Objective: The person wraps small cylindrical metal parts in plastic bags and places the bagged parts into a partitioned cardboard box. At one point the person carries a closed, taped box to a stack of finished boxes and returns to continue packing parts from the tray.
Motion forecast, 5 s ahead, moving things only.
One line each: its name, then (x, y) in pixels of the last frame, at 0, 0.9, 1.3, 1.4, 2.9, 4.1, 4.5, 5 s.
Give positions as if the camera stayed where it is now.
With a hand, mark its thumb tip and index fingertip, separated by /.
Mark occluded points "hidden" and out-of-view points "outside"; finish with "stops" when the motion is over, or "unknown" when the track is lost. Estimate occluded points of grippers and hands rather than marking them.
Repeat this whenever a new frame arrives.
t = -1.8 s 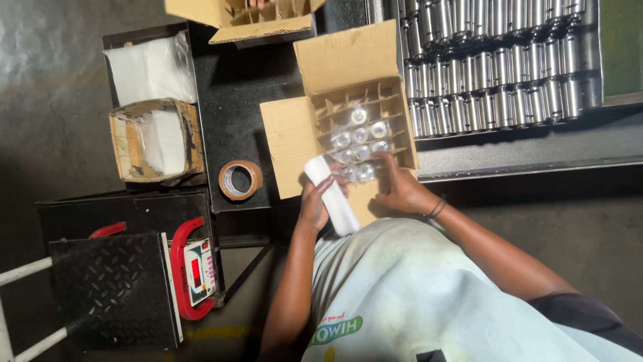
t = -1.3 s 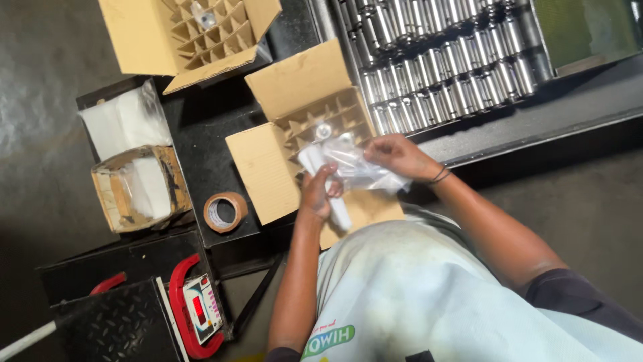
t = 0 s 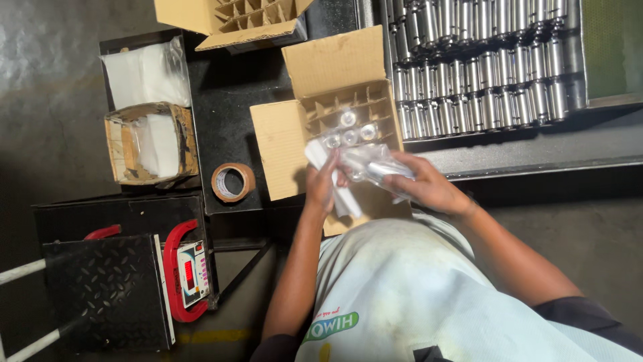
folded bundle of plastic bags: (333, 179) (322, 200) (343, 176) (347, 161) (310, 209) (328, 167) (339, 162) (307, 188)
steel cylinder: (388, 171) (361, 119) (356, 117) stops
steel cylinder: hidden hidden hidden hidden hidden hidden (434, 92) (341, 178)
clear plastic bag: (370, 164) (364, 121) (356, 117) stops
clear plastic bag: hidden hidden (386, 164) (381, 165) (322, 133) hidden hidden hidden
clear plastic bag: hidden hidden hidden hidden hidden (349, 149) (351, 147) (334, 175)
left hand: (336, 151)/(340, 153) (326, 180)/(330, 175) (356, 154)/(356, 148) (363, 152)/(358, 146) (305, 178)/(305, 182) (344, 159)/(335, 158) (352, 151)/(344, 148) (301, 160)/(306, 159)
right hand: (387, 176)/(380, 156) (356, 132)/(372, 115) (388, 152)/(392, 154) (405, 154)/(412, 144) (318, 135)/(317, 126) (442, 96)/(480, 72) (440, 98)/(443, 111) (340, 163)/(331, 162)

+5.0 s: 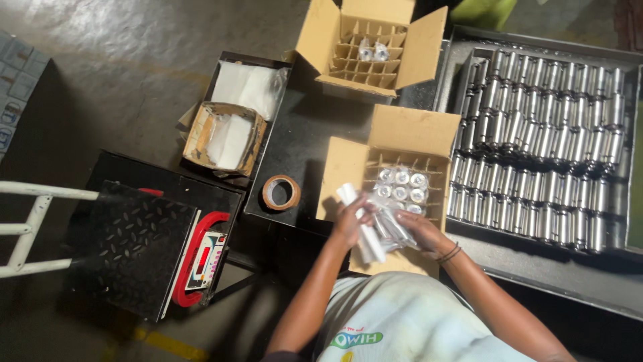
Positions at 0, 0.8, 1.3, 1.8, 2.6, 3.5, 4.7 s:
folded bundle of plastic bags: (361, 223) (358, 227) (405, 220) (399, 206) (342, 228) (340, 243) (388, 205)
steel cylinder: hidden hidden hidden (529, 215) (373, 176) (367, 185) (366, 188)
clear plastic bag: hidden hidden (427, 223) (419, 208) (368, 176) (367, 185) hidden
left hand: (366, 197)/(369, 198) (356, 207)/(364, 200) (423, 214)/(420, 211) (415, 204)/(407, 202) (339, 194)/(340, 205) (346, 215)/(344, 218) (401, 207)/(392, 209)
right hand: (398, 212)/(388, 210) (371, 214)/(373, 203) (432, 220)/(433, 195) (512, 217)/(523, 228) (365, 182)/(371, 165) (355, 193)/(354, 185) (519, 222)/(563, 224)

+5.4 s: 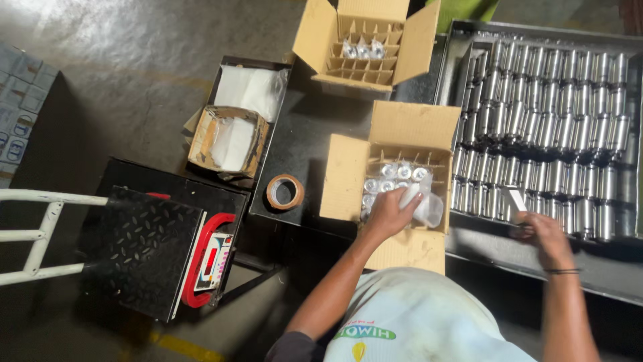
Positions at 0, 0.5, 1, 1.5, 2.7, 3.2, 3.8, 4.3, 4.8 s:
folded bundle of plastic bags: (405, 199) (369, 224) (355, 237) (387, 217) (378, 197) (405, 204) (402, 205) (407, 225) (351, 233)
steel cylinder: (518, 203) (401, 222) (375, 166) stops
steel cylinder: hidden hidden hidden hidden hidden (529, 146) (504, 161) (436, 207) (409, 181)
clear plastic bag: (426, 206) (395, 217) (376, 170) hidden hidden hidden hidden hidden hidden
clear plastic bag: hidden hidden hidden (428, 223) (400, 187) (432, 200) (430, 204) (405, 194) (397, 172)
left hand: (422, 195)/(411, 199) (368, 188)/(374, 197) (357, 220)/(364, 216) (408, 199)/(407, 201) (387, 197)/(381, 199) (420, 201)/(412, 202) (416, 203)/(409, 204) (417, 225)/(425, 216) (348, 200)/(351, 212)
right hand: (518, 212)/(512, 214) (404, 203)/(394, 203) (368, 167)/(368, 157) (433, 208)/(437, 202) (473, 173)/(493, 152) (517, 153)/(537, 156) (495, 165)/(500, 186) (446, 218)/(447, 211) (402, 188)/(406, 172)

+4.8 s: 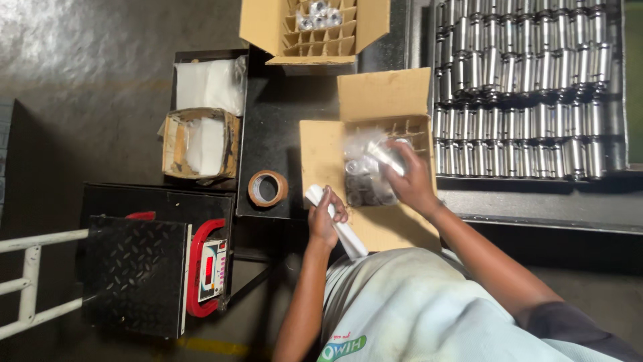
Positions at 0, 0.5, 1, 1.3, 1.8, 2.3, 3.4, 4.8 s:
folded bundle of plastic bags: (337, 221) (355, 208) (390, 202) (363, 183) (370, 179) (339, 220) (362, 178) (331, 208)
steel cylinder: (386, 158) (352, 135) stops
steel cylinder: hidden hidden hidden (495, 69) (406, 174) (398, 156) (368, 131) (368, 131)
clear plastic bag: (372, 151) (353, 134) (353, 134) (353, 134) (353, 134) hidden hidden hidden
clear plastic bag: hidden hidden (415, 187) (384, 180) (385, 163) (378, 142) (380, 128) hidden
clear plastic bag: hidden hidden hidden hidden hidden hidden (399, 168) (382, 137)
left hand: (327, 188)/(332, 200) (343, 189)/(354, 181) (410, 185)/(409, 179) (376, 182)/(365, 187) (387, 174)/(385, 177) (336, 185)/(339, 195) (385, 175)/(380, 177) (329, 172)/(330, 182)
right hand: (379, 166)/(381, 149) (366, 200)/(369, 190) (425, 181)/(415, 156) (479, 69)/(508, 66) (430, 173)/(426, 176) (390, 163)/(394, 148) (417, 173)/(431, 131) (388, 147)/(399, 130)

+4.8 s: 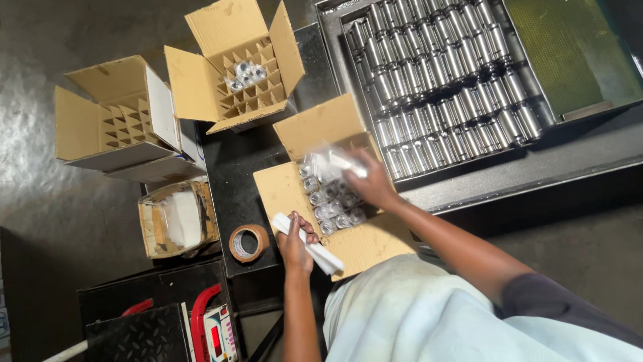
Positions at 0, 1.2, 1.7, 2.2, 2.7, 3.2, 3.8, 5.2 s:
folded bundle of plastic bags: (307, 244) (343, 203) (361, 201) (340, 229) (339, 238) (344, 203) (338, 210) (386, 206)
steel cylinder: (348, 165) (333, 155) stops
steel cylinder: hidden hidden (441, 189) (376, 189) (345, 149) stops
steel cylinder: hidden hidden hidden hidden hidden hidden (460, 141) (402, 204)
clear plastic bag: hidden (367, 199) (382, 188) (359, 190) (345, 149) hidden hidden hidden
clear plastic bag: hidden hidden hidden hidden hidden (371, 205) (362, 195) (355, 191)
left hand: (295, 211)/(300, 220) (356, 201)/(351, 205) (375, 195)/(372, 199) (330, 199)/(334, 199) (337, 221)/(341, 213) (357, 191)/(352, 190) (352, 201)/(346, 213) (383, 199)/(384, 198)
right hand: (340, 172)/(345, 153) (457, 168)/(475, 144) (459, 172)/(444, 188) (379, 197)/(368, 175) (356, 163)/(354, 151) (394, 192)/(400, 180) (452, 151)/(465, 131) (392, 204)/(388, 190)

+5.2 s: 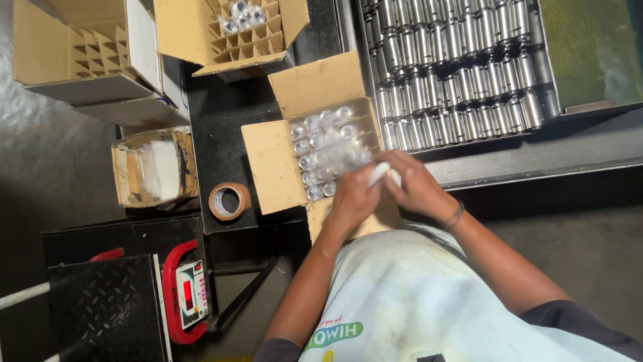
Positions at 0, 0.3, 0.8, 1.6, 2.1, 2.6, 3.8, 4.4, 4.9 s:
folded bundle of plastic bags: (376, 177) (371, 182) (324, 193) (349, 195) (328, 176) (333, 168) (331, 192) (307, 166) (311, 167)
steel cylinder: hidden hidden hidden hidden hidden (396, 115) hidden (372, 177) (372, 177)
clear plastic bag: (347, 158) (357, 166) (372, 178) hidden hidden hidden hidden hidden hidden
clear plastic bag: hidden hidden hidden (347, 163) (358, 156) (358, 157) hidden hidden hidden
clear plastic bag: hidden hidden hidden hidden hidden hidden hidden (330, 177) (339, 157)
left hand: (375, 170)/(375, 169) (375, 179)/(376, 177) (334, 166)/(339, 169) (341, 174)/(343, 164) (349, 169)/(342, 169) (344, 161)/(338, 164) (322, 177)/(327, 169) (323, 171)/(314, 174) (326, 164)/(323, 170)
right hand: (383, 176)/(380, 161) (387, 188)/(369, 173) (383, 179)/(374, 169) (361, 162)/(361, 165) (385, 160)/(392, 121) (404, 117)/(396, 130) (340, 178)/(346, 175) (391, 132)/(408, 107) (394, 125)/(386, 141)

